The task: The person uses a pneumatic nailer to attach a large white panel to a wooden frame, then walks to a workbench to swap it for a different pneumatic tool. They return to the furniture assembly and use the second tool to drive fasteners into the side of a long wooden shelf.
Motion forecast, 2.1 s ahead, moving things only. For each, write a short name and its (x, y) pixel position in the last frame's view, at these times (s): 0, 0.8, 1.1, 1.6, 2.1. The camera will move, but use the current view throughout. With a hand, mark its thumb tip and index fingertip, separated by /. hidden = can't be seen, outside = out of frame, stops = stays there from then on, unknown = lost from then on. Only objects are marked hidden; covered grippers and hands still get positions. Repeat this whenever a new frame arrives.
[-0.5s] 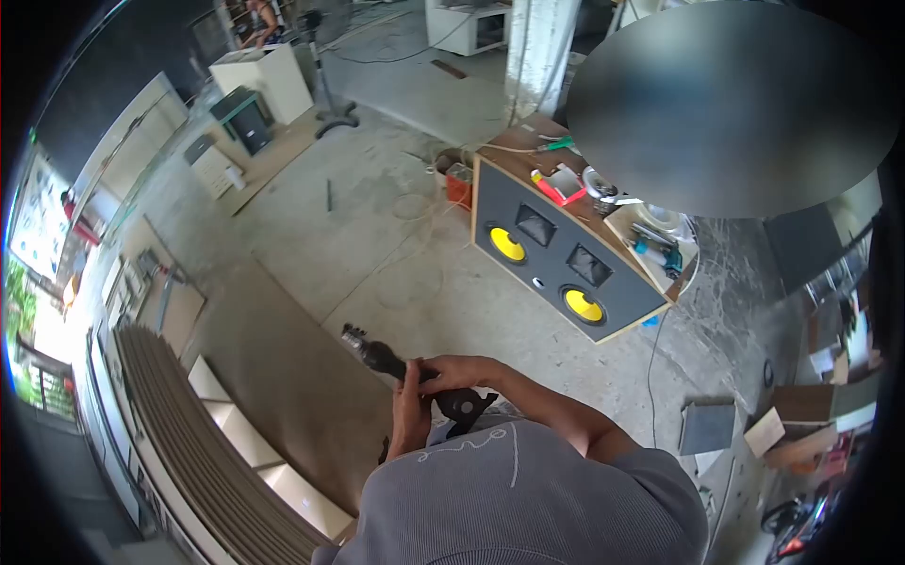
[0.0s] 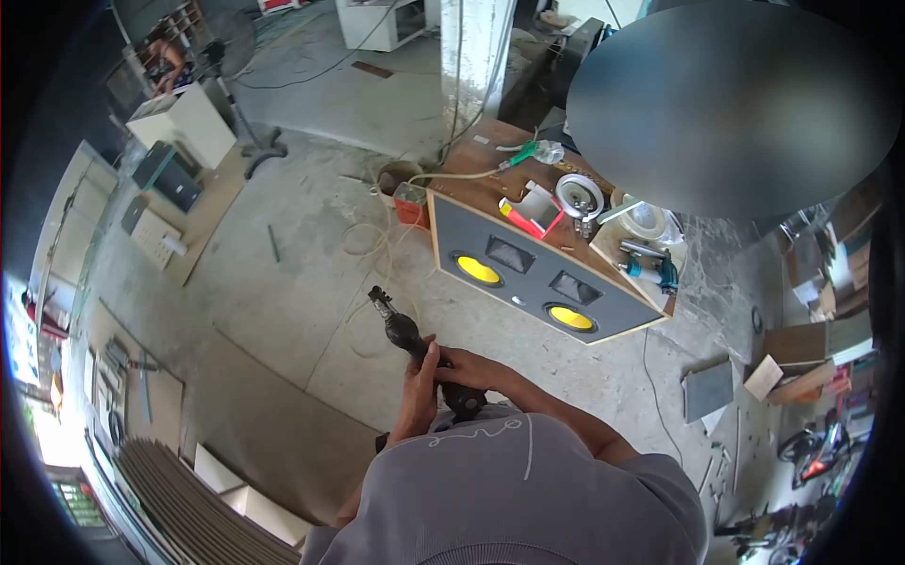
black pneumatic nailer: (421, 350) (506, 209) (525, 192) (531, 190) hidden
left hand: (432, 349)/(436, 341) (422, 246)/(428, 256) (416, 274)/(422, 281) (412, 394)/(417, 399) (390, 456)/(400, 455)
right hand: (431, 373)/(423, 359) (516, 244)/(518, 225) (545, 215)/(541, 197) (552, 210)/(547, 196) (501, 236)/(493, 227)

